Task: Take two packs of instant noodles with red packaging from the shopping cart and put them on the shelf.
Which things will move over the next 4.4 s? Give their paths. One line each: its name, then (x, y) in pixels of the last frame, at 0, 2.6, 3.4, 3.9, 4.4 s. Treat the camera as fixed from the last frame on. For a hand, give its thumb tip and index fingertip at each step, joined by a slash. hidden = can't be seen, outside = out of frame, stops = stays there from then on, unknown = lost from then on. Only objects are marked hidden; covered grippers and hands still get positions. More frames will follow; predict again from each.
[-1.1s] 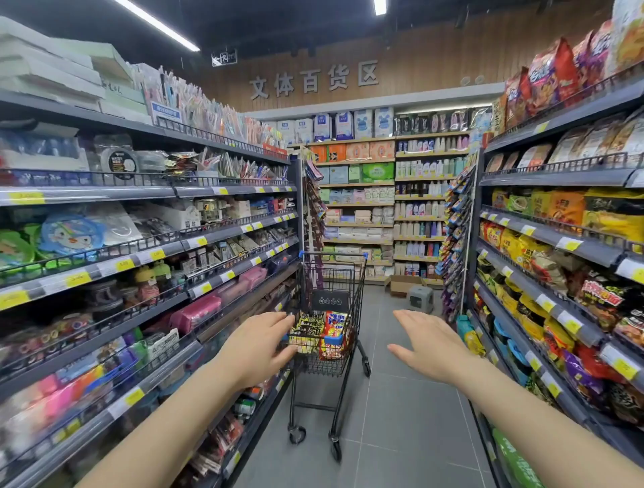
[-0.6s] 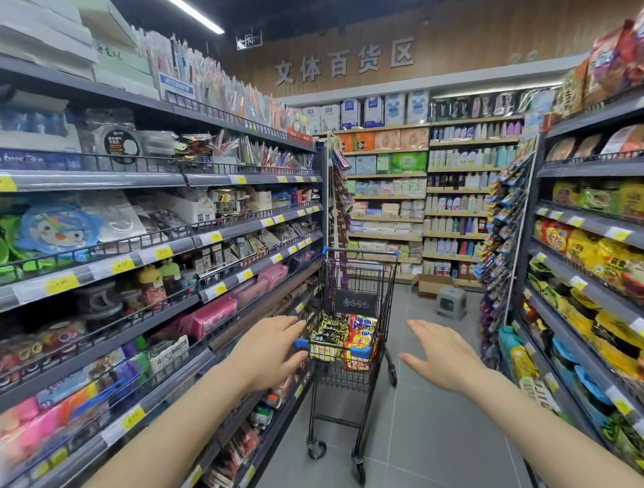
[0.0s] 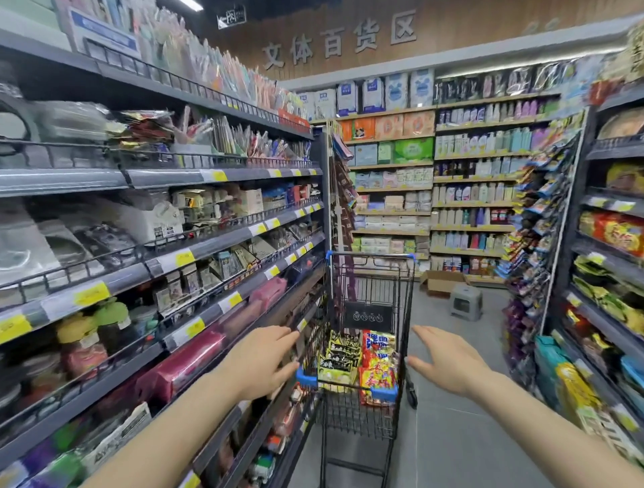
red spicy beef noodle pack: (378, 383) (373, 389) hidden hidden (406, 335)
red spicy beef noodle pack: (379, 362) (379, 362) hidden hidden (383, 384)
left hand: (304, 357)/(301, 325) (326, 339)/(325, 345) unknown
right hand: (401, 353)/(409, 317) (372, 383)/(384, 384) unknown

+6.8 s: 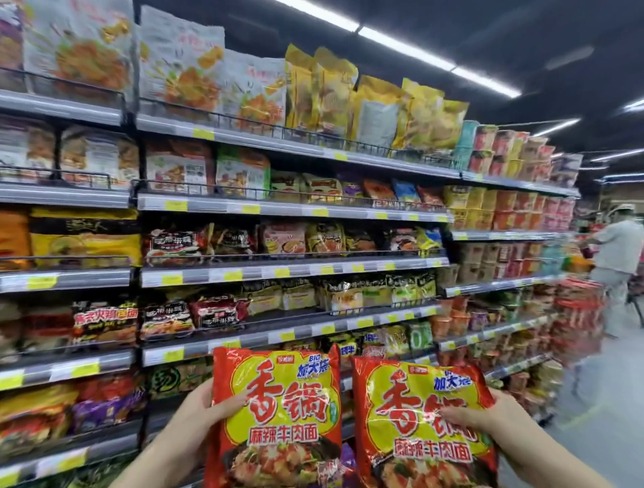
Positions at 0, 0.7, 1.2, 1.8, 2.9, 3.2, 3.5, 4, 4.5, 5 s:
red spicy beef noodle pack: (425, 427) (368, 340) (349, 341) (332, 374) (302, 357) (302, 356) (301, 358) (315, 374) hidden hidden
red spicy beef noodle pack: (276, 420) (285, 334) (287, 340) (270, 376) (263, 377) (267, 376) (268, 377) (283, 368) (301, 357) (303, 361)
left hand: (262, 401)/(257, 379) (280, 321)/(271, 315) (282, 337)/(274, 327) (267, 372)/(261, 363) (265, 382)/(255, 368) (268, 385)/(258, 367) (269, 380)/(261, 367) (281, 380)/(275, 367) (277, 404)/(277, 383) (279, 405)/(278, 383)
right hand: (398, 380)/(386, 375) (370, 323)/(380, 323) (355, 328)/(357, 325) (335, 378)/(335, 365) (306, 356)/(309, 347) (309, 355)/(318, 333) (306, 355)/(304, 338) (295, 364)/(294, 356) (309, 358)/(310, 349) (313, 359)/(316, 354)

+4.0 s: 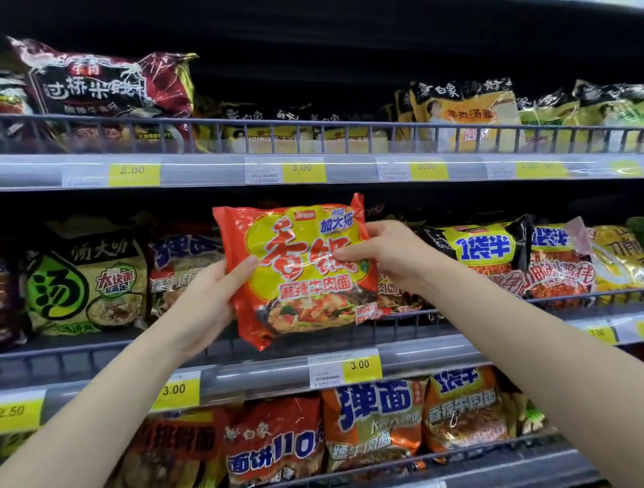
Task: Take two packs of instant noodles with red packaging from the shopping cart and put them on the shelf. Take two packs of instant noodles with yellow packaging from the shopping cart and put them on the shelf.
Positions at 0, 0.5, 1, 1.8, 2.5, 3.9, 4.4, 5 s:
red spicy beef noodle pack: (302, 270) (358, 265) (366, 278) (364, 269) (364, 269) hidden hidden hidden
left hand: (268, 268)/(275, 259) (256, 352)/(284, 307) (264, 357)/(286, 309) (272, 352)/(286, 306) outside unknown
right hand: (332, 258)/(333, 244) (378, 260)/(382, 245) (389, 269)/(397, 257) (302, 301)/(273, 261) (93, 240)/(68, 217) unknown

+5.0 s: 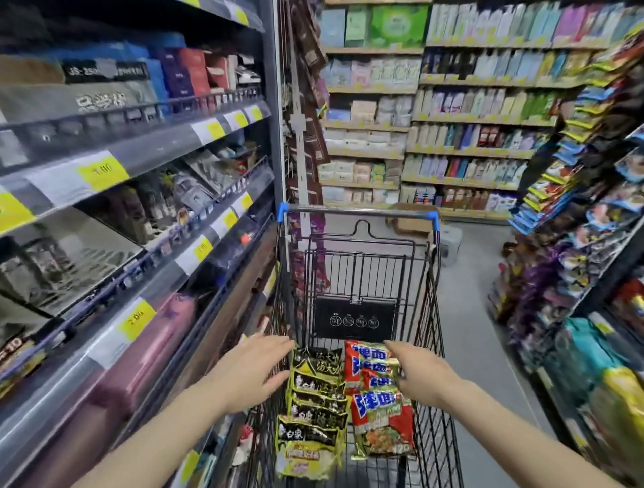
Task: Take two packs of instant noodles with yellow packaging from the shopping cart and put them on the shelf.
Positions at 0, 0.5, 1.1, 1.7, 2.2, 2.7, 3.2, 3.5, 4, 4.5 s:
yellow and black noodle pack: (307, 451) (307, 451) (305, 455) (332, 430) (396, 391) (398, 389) (410, 385) (438, 387) (571, 382) outside
yellow and black noodle pack: (317, 417) (317, 417) (317, 417) (317, 417) (315, 429) (313, 437) (326, 442) (324, 421) (393, 350) outside
left hand: (293, 376)/(303, 331) (283, 419)/(280, 428) (279, 422)/(284, 425) (272, 447)/(280, 419) (307, 434)/(298, 413) (310, 436)/(285, 431) (324, 442)/(302, 422) (324, 423)/(315, 411) (402, 327)/(374, 317) outside
right hand: (397, 375)/(384, 333) (360, 467)/(356, 435) (314, 472)/(324, 440) (343, 437)/(344, 439) (407, 392)/(411, 402) (414, 394)/(410, 397) (427, 390)/(422, 393) (458, 393)/(453, 394) (617, 386)/(642, 417) unknown

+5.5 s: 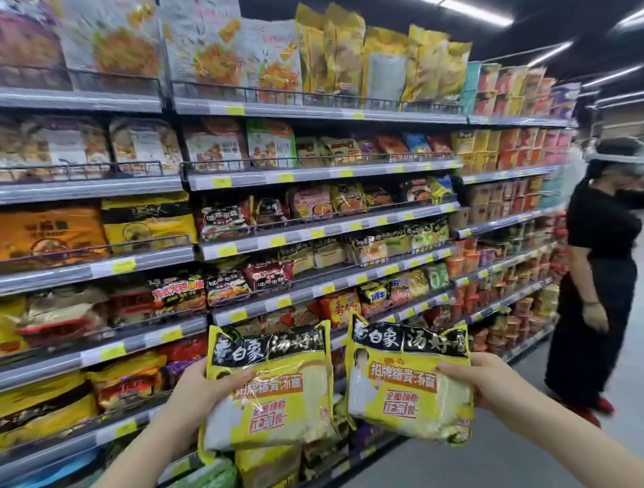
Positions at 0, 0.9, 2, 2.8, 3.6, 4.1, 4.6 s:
yellow and black noodle pack: (410, 380) (434, 282) (361, 260) (317, 253) (302, 256) (313, 246) (313, 246)
yellow and black noodle pack: (269, 388) (356, 292) (307, 271) (296, 280) (301, 274) (314, 268) (322, 252)
left hand: (260, 369)/(244, 363) (350, 279)/(336, 280) (300, 264)/(295, 264) (297, 271)/(282, 275) (303, 271)/(285, 271) (313, 260)/(302, 266) (311, 295)/(314, 269)
right hand: (432, 365)/(429, 375) (443, 277)/(442, 286) (365, 256)/(372, 259) (323, 248)/(322, 248) (310, 253)/(320, 257) (323, 269)/(321, 270) (329, 250)/(326, 250)

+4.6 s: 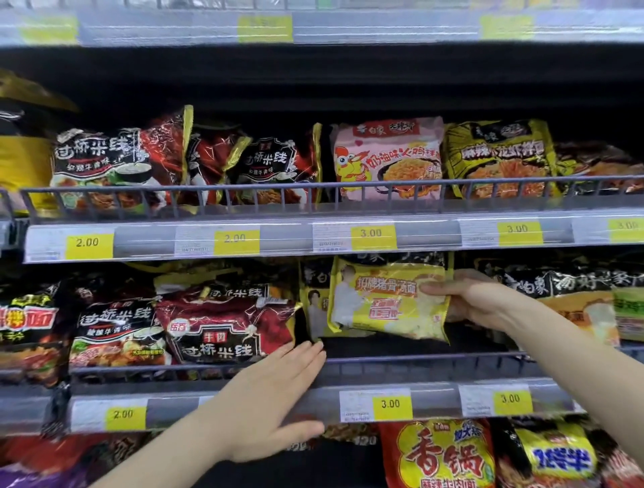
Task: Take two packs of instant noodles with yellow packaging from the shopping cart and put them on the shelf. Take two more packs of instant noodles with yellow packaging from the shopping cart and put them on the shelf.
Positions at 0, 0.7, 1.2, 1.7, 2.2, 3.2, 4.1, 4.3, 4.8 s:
yellow and black noodle pack: (390, 297) (349, 305) (352, 309) (352, 309) (352, 309) hidden hidden hidden hidden
left hand: (318, 432)/(339, 350) (320, 429)/(319, 364) (334, 429)/(327, 350) (223, 424)/(233, 386) unknown
right hand: (413, 293)/(409, 289) (370, 311)/(374, 303) (377, 336)/(405, 343) (377, 421)/(356, 366) outside unknown

